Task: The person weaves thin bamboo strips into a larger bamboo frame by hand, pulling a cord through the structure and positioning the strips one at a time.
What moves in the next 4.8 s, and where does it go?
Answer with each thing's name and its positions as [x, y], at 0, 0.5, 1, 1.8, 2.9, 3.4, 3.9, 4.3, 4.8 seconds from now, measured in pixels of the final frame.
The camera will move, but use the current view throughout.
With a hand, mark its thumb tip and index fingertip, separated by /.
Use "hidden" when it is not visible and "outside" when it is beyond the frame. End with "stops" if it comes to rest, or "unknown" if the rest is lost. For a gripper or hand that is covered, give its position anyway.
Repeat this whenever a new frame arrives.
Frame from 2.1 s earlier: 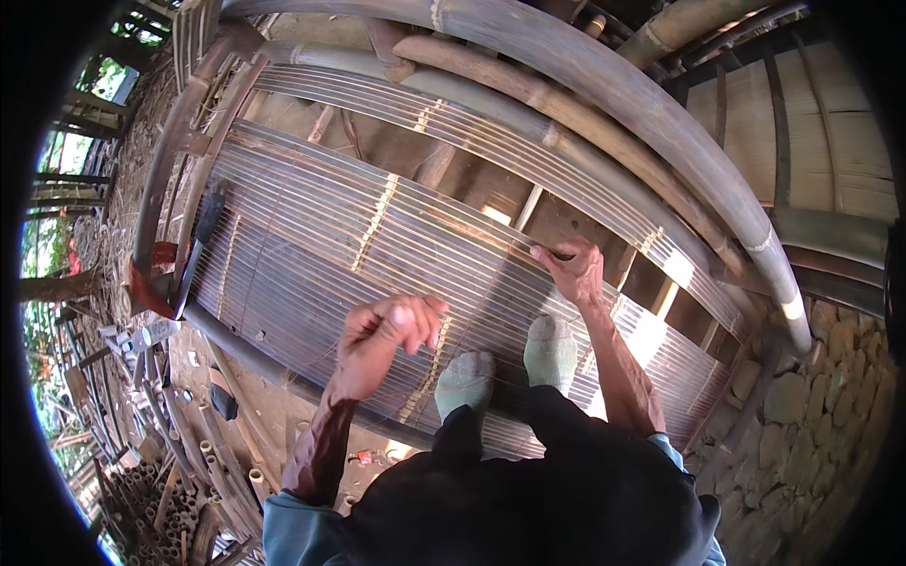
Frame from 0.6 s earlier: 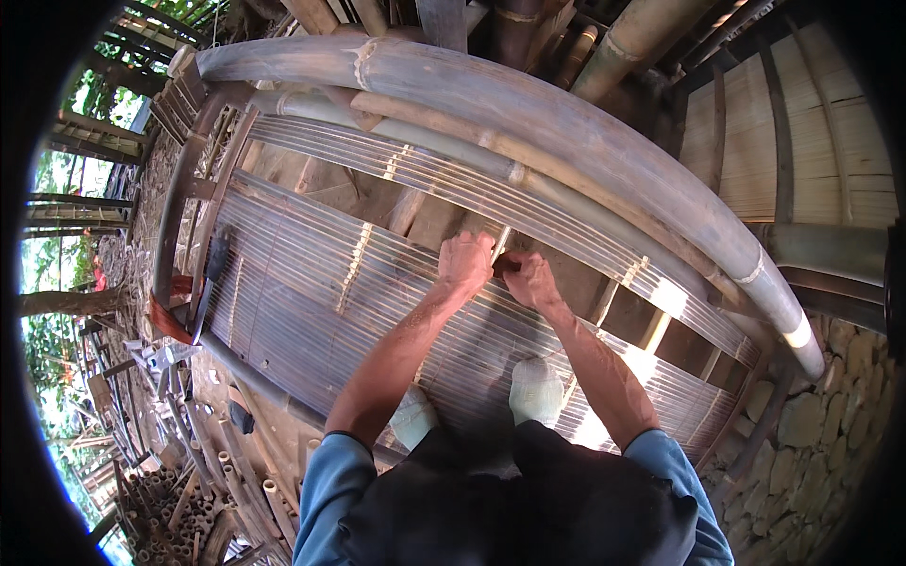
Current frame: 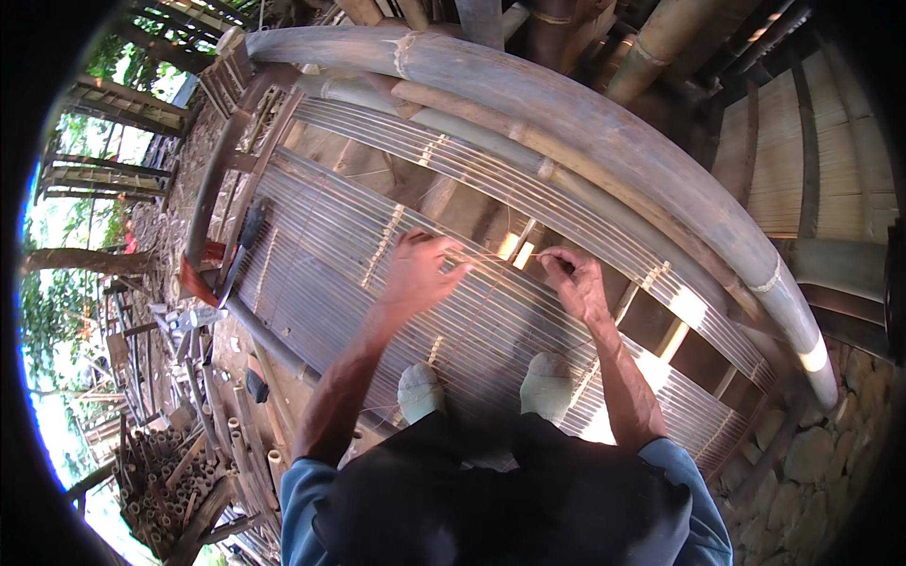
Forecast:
thin brown binding cord: [498, 260] [405, 312] [491, 291] [478, 277] stops
thin brown binding cord: [298, 242] [298, 242] [298, 242] [298, 242] [298, 242] [298, 242] [325, 183] [354, 189] [296, 181]
left hand: [465, 261]/[460, 242] [251, 349]/[243, 348] [478, 282]/[473, 262] [446, 289]/[440, 301] [313, 244]/[324, 261] [326, 170]/[324, 164] [330, 189]/[323, 170] [331, 189]/[328, 185] [255, 189]/[258, 210]
right hand: [545, 261]/[541, 257] [524, 267]/[527, 258] [527, 277]/[532, 284] [532, 284]/[535, 272] [425, 380]/[430, 363] [483, 269]/[494, 244] [363, 189]/[381, 187] [377, 190]/[395, 194] [330, 155]/[341, 157]

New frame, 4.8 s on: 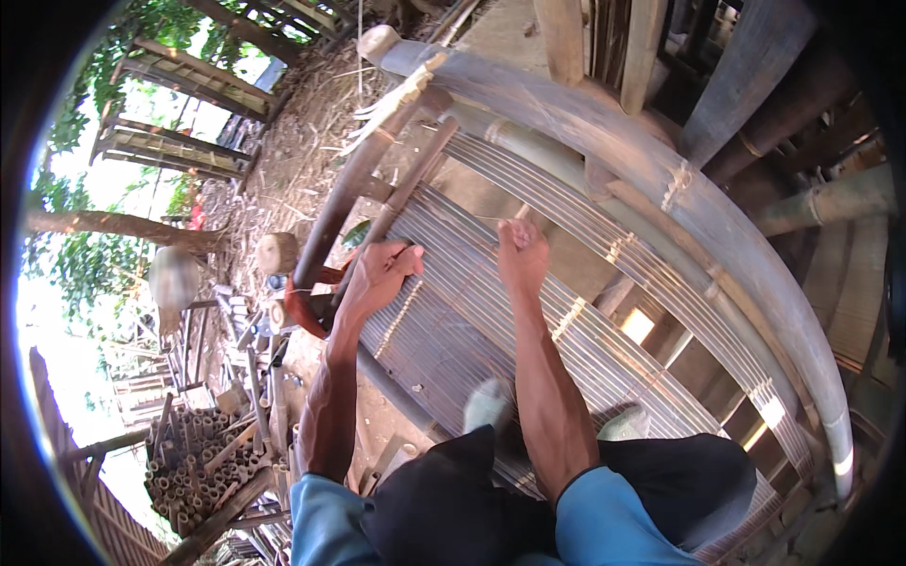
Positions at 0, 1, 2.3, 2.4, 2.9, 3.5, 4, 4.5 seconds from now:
thin brown binding cord: [460, 243] [372, 308] [512, 230] [516, 236] [496, 241] [427, 267] [486, 280] [497, 253]
left hand: [418, 250]/[415, 272] [315, 306]/[322, 326] [503, 225]/[517, 205] [506, 234]/[522, 200] [488, 245]/[492, 207] [319, 292]/[315, 301] [408, 268]/[396, 253] [469, 254]/[467, 255]
right hand: [501, 221]/[508, 222] [416, 274]/[431, 280] [524, 238]/[527, 235] [520, 243]/[524, 237] [516, 247]/[517, 239] [516, 246]/[523, 247] [518, 255]/[529, 260] [515, 253]/[522, 254]

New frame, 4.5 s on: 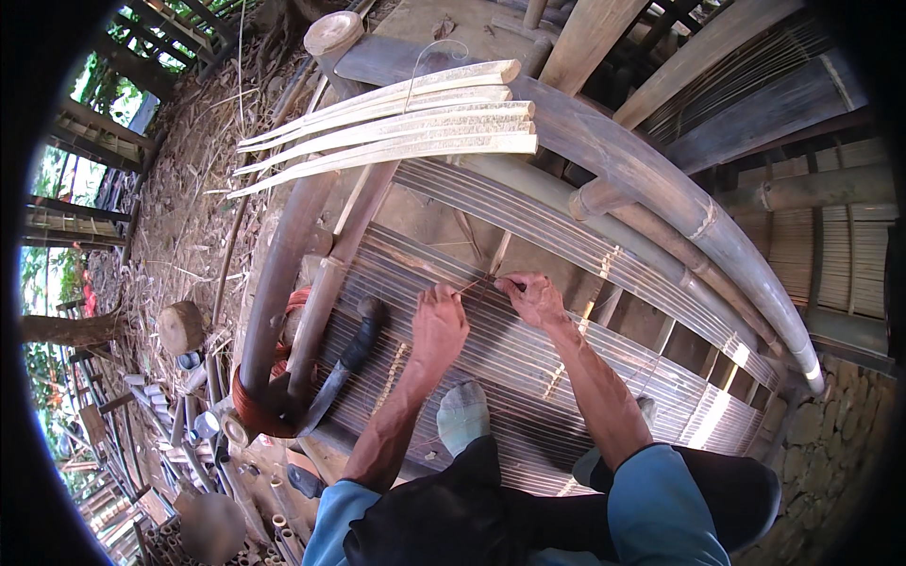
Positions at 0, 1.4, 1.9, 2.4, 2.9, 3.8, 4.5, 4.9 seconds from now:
thin brown binding cord: [471, 284] [426, 328] [479, 314] [479, 314] [479, 314] [479, 314] [479, 314] [485, 245]
long thin bamboo slat: [545, 248] hidden [603, 278] [587, 289] [573, 309] stops
left hand: [452, 295]/[449, 296] [378, 320]/[378, 358] [345, 296]/[344, 296] [468, 294]/[453, 268] [463, 293]/[459, 287] [444, 311]/[435, 305] [345, 299]/[356, 307] [443, 218]/[455, 207]
right hand: [497, 282]/[500, 280] [452, 316]/[457, 305] [559, 266]/[567, 251] [557, 279]/[562, 264] [527, 287]/[540, 290] [521, 281]/[529, 283] [520, 282]/[526, 281] [510, 257]/[515, 242]

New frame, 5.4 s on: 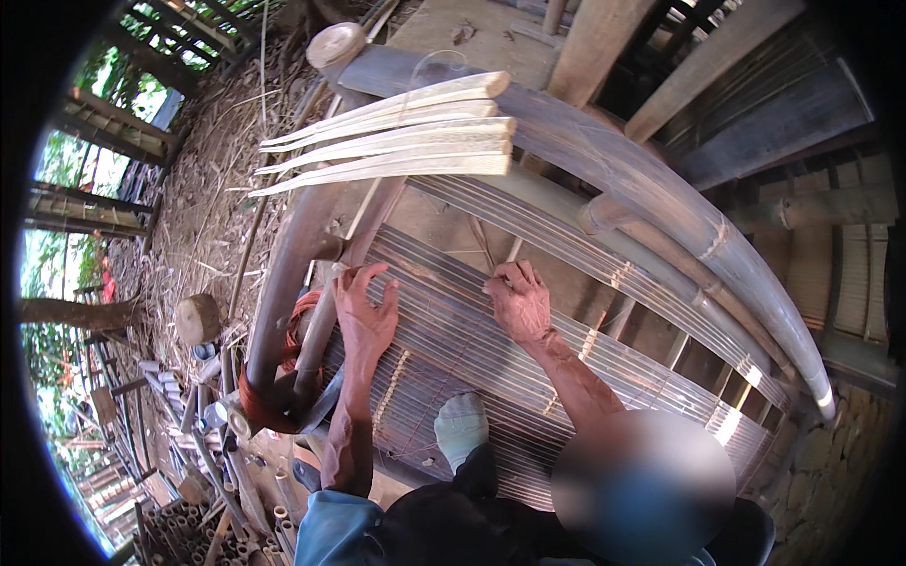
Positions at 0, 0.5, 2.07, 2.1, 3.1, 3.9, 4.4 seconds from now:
thin brown binding cord: [460, 333] [468, 316] [496, 276] [493, 280] [481, 291] [472, 319] [480, 325]
left hand: [390, 285]/[383, 267] [461, 334]/[475, 281] [486, 291]/[481, 287] [481, 291]/[475, 292] [469, 302]/[458, 285] [447, 307]/[457, 329] [372, 304]/[368, 335]
right hand: [489, 294]/[489, 285] [457, 329]/[459, 317] [517, 280]/[512, 273] [518, 283]/[513, 275] [504, 288]/[512, 272] [512, 291]/[516, 292] [601, 306]/[606, 306]

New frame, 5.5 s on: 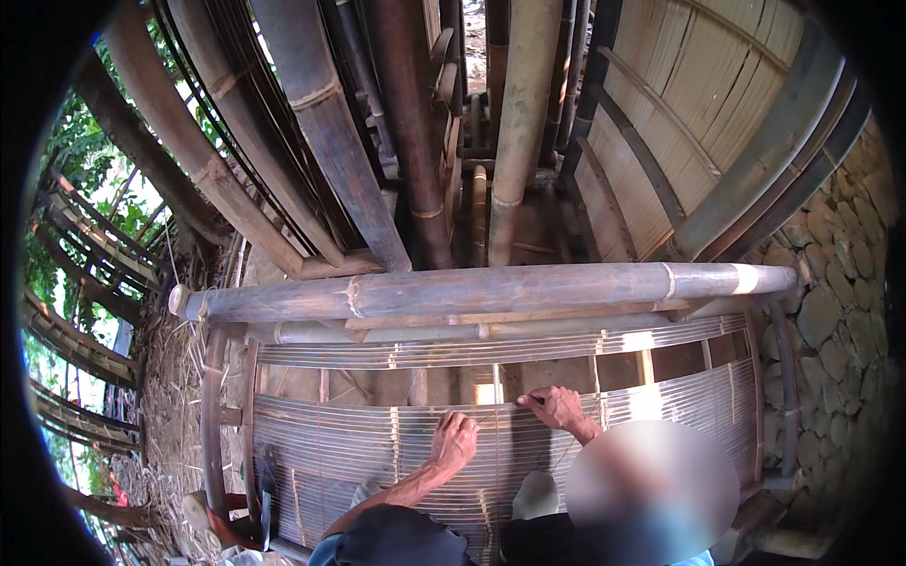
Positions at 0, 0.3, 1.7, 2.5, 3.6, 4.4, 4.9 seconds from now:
thin brown binding cord: [495, 422] [491, 419] [505, 396] [492, 420] [439, 463] [495, 448] hidden
thin brown binding cord: hidden hidden hidden hidden [563, 452] [563, 452] [602, 418]
left hand: [479, 429]/[474, 426] [487, 430]/[481, 434] [495, 394]/[489, 396] [483, 445]/[477, 447] [334, 501]/[336, 531] [328, 426]/[318, 423] [528, 427]/[524, 402]
right hand: [521, 399]/[531, 401] [490, 413]/[486, 395] [506, 393]/[510, 387] [502, 386]/[504, 376] [461, 443]/[470, 424] [570, 423]/[591, 411] [600, 413]/[605, 433]

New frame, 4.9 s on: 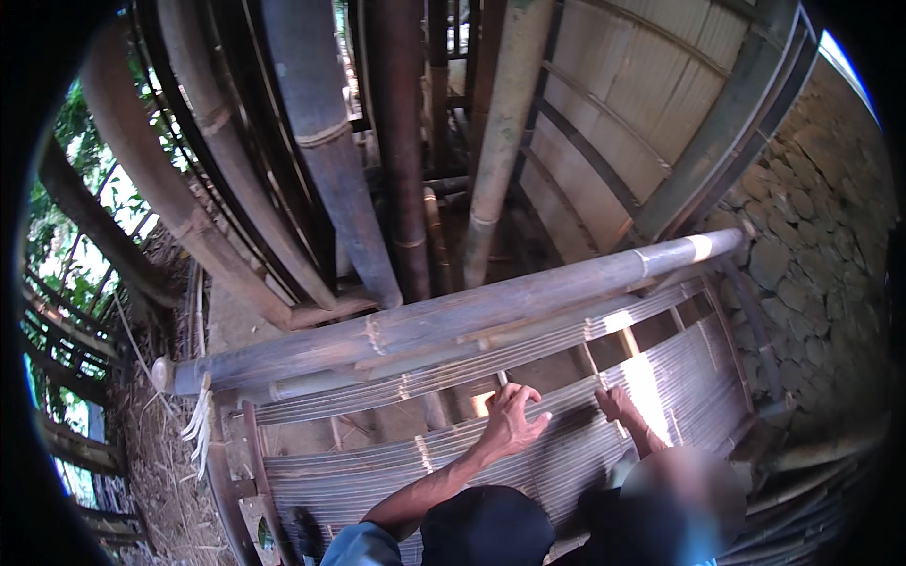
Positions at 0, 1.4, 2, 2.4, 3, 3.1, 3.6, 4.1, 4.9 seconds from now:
thin brown binding cord: [604, 393] [591, 378] [580, 373] [595, 359] [606, 370] [607, 370] [607, 375] [581, 425] [586, 436]
left hand: [547, 418]/[536, 398] [544, 373]/[549, 370] [559, 378]/[558, 375] [571, 363]/[567, 365] [583, 384]/[565, 346] [589, 385]/[572, 349] [587, 398]/[575, 384] [561, 494]/[548, 504] [530, 521]/[540, 546]
right hand: [596, 393]/[605, 408] [578, 373]/[575, 371] [573, 378]/[566, 375] [587, 362]/[583, 363] [593, 369]/[589, 368] [593, 373]/[587, 372] [587, 377]/[584, 375] [582, 369]/[576, 363] [583, 430]/[592, 424]

